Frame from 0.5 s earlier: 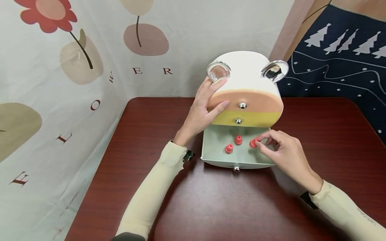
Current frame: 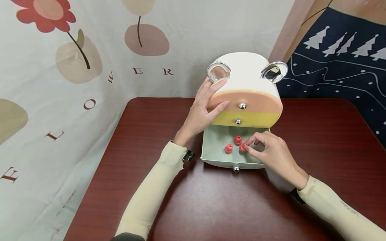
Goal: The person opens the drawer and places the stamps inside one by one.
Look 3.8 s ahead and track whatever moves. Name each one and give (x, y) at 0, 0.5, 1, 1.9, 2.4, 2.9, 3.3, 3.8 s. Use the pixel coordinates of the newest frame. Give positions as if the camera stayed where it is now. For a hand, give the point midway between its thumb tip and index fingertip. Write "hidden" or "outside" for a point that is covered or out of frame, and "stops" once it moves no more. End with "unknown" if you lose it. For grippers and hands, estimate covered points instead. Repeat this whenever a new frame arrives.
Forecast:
small red stamp: (243, 147) (240, 149) (240, 148) (240, 148) (240, 148) (239, 142) (238, 136) hidden
light green drawer: (236, 151) (236, 151) (236, 151) (236, 151) (238, 150) (238, 145) (237, 141) (237, 134)
right hand: (243, 148) (237, 149) (241, 147) (234, 174) (232, 172) (232, 163) (231, 155) (230, 144)

